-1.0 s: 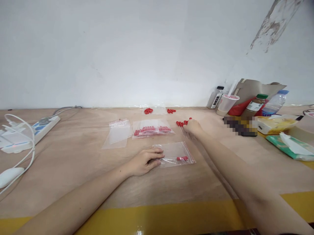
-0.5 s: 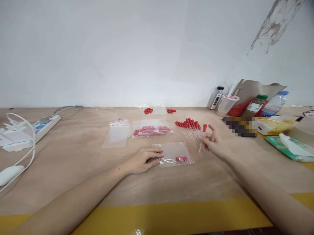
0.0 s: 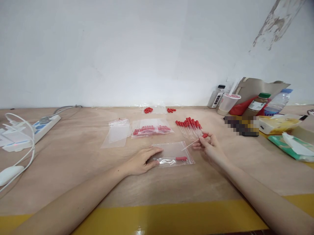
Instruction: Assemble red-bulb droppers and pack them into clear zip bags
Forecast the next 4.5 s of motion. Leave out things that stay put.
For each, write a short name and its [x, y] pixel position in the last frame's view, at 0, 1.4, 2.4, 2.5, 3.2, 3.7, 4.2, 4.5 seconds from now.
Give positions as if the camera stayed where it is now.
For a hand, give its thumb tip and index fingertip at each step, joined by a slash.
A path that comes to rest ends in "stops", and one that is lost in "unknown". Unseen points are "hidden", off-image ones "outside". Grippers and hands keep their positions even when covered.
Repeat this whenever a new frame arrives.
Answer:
red-bulb dropper: [196, 141] [173, 155] [173, 155] [173, 155] hidden hidden hidden hidden
red-bulb dropper: hidden hidden [200, 130] [203, 135] [184, 147] [180, 150] [171, 150] [171, 150]
right hand: [200, 137]/[204, 134] [190, 141]/[189, 140] [195, 129]/[201, 122] [197, 134]/[206, 124] [189, 150]/[187, 147] [187, 151]/[185, 148] [189, 142]/[188, 141] [191, 128]/[192, 131]

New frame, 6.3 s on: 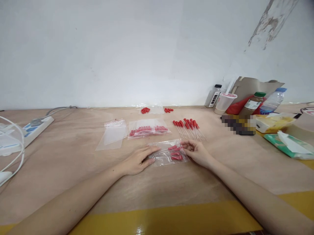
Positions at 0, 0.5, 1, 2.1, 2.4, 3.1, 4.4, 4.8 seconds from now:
clear zip bag: [168, 152] [167, 152] [168, 153] [168, 153] [167, 152] [168, 151] [168, 150] [179, 149]
red-bulb dropper: hidden hidden [190, 127] [183, 140] [173, 144] [173, 144] hidden hidden
left hand: [155, 159]/[162, 149] [154, 159]/[161, 151] [155, 160]/[161, 152] [154, 160]/[161, 147] [154, 159]/[161, 147] [154, 159]/[161, 148] [155, 160]/[162, 151] [143, 143]/[144, 137]
right hand: [180, 149]/[180, 145] [193, 131]/[194, 132] [190, 126]/[191, 128] [186, 139]/[187, 138] [181, 143]/[181, 144] [181, 140]/[178, 140] [182, 138]/[181, 140] [188, 140]/[187, 141]

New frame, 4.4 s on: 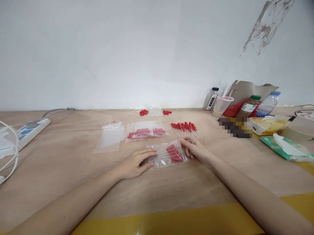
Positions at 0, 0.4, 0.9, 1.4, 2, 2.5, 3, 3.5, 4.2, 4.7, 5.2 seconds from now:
clear zip bag: [166, 153] [177, 152] [165, 127] [159, 129] [159, 129] hidden hidden hidden hidden hidden hidden
clear zip bag: [108, 139] [108, 139] [110, 133] [127, 144] [163, 166] [166, 163] [168, 163] [168, 161] [168, 159] [172, 158] [170, 157]
red-bulb dropper: hidden hidden hidden hidden hidden [188, 141] [194, 144] [189, 147] [179, 152] [176, 157] [170, 160]
left hand: [153, 164]/[160, 154] [141, 146]/[142, 140] [118, 138]/[113, 137] unknown
right hand: [180, 141]/[179, 142] [186, 143]/[185, 144] [177, 126]/[178, 125] [174, 138]/[177, 141] [180, 128]/[182, 126] [187, 134]/[189, 126] [194, 139]/[198, 131] [190, 142]/[193, 136] [184, 152]/[184, 152] [184, 157]/[180, 156] [187, 144]/[188, 144]

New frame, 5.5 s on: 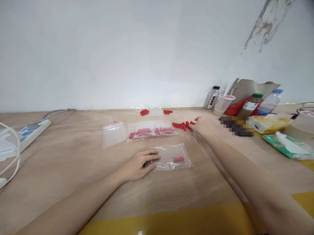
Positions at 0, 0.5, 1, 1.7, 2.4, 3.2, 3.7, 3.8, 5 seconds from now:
red-bulb dropper: [193, 127] [197, 135] [197, 142] [183, 148] [173, 155] [171, 157] stops
red-bulb dropper: hidden hidden hidden hidden hidden hidden [190, 128] [189, 128] [195, 141]
right hand: [190, 125]/[195, 121] [199, 128]/[200, 124] [199, 136]/[203, 134] [189, 146]/[192, 144] [183, 159]/[178, 150] [190, 147]/[188, 146] [191, 128]/[191, 126] [190, 127]/[192, 123] [195, 138]/[203, 133]

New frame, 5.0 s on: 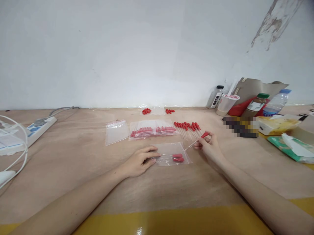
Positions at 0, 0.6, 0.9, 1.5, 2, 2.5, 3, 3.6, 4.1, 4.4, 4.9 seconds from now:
red-bulb dropper: [197, 141] [175, 149] [171, 153] hidden hidden hidden hidden hidden hidden hidden hidden
red-bulb dropper: hidden hidden hidden hidden [195, 139] [195, 141] [188, 145] [175, 152] hidden hidden hidden
red-bulb dropper: hidden hidden hidden hidden hidden hidden hidden hidden hidden [187, 128] [197, 139]
left hand: [155, 160]/[162, 155] [155, 159]/[161, 149] [155, 160]/[161, 150] [155, 160]/[162, 153] [155, 160]/[162, 157] [155, 160]/[162, 156] [155, 160]/[162, 153] [155, 160]/[162, 152] [156, 161]/[162, 156] stops
right hand: [197, 138]/[205, 133] [182, 148]/[181, 145] [183, 148]/[181, 145] [188, 133]/[189, 128] [193, 137]/[200, 127] [194, 137]/[202, 131] [190, 142]/[195, 140] [183, 151]/[180, 148] [186, 129]/[187, 128] [185, 127]/[189, 121] [195, 138]/[202, 128]

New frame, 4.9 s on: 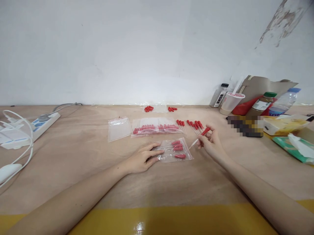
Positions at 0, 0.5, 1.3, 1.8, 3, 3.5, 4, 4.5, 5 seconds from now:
clear zip bag: [174, 150] [173, 150] [172, 152] [177, 155] [144, 129] stops
clear zip bag: [120, 129] [120, 129] [120, 129] [120, 129] [117, 118] [170, 161] [170, 154] stops
red-bulb dropper: [200, 137] [193, 140] [172, 152] hidden hidden hidden hidden hidden hidden
red-bulb dropper: hidden hidden hidden hidden hidden hidden [190, 125] [200, 138] [184, 147]
left hand: [158, 159]/[165, 152] [158, 159]/[165, 152] [159, 160]/[164, 147] [160, 160]/[165, 148] [116, 122]/[119, 120] [159, 180]/[170, 159] [151, 149]/[158, 150] [156, 159]/[162, 151] [156, 158]/[161, 145]
right hand: [198, 136]/[205, 126] [194, 138]/[200, 135] [188, 145]/[186, 145] [185, 149]/[187, 151] [143, 136]/[145, 135] [185, 127]/[187, 128] [184, 124]/[184, 123] [198, 134]/[205, 128] [190, 148]/[190, 145]

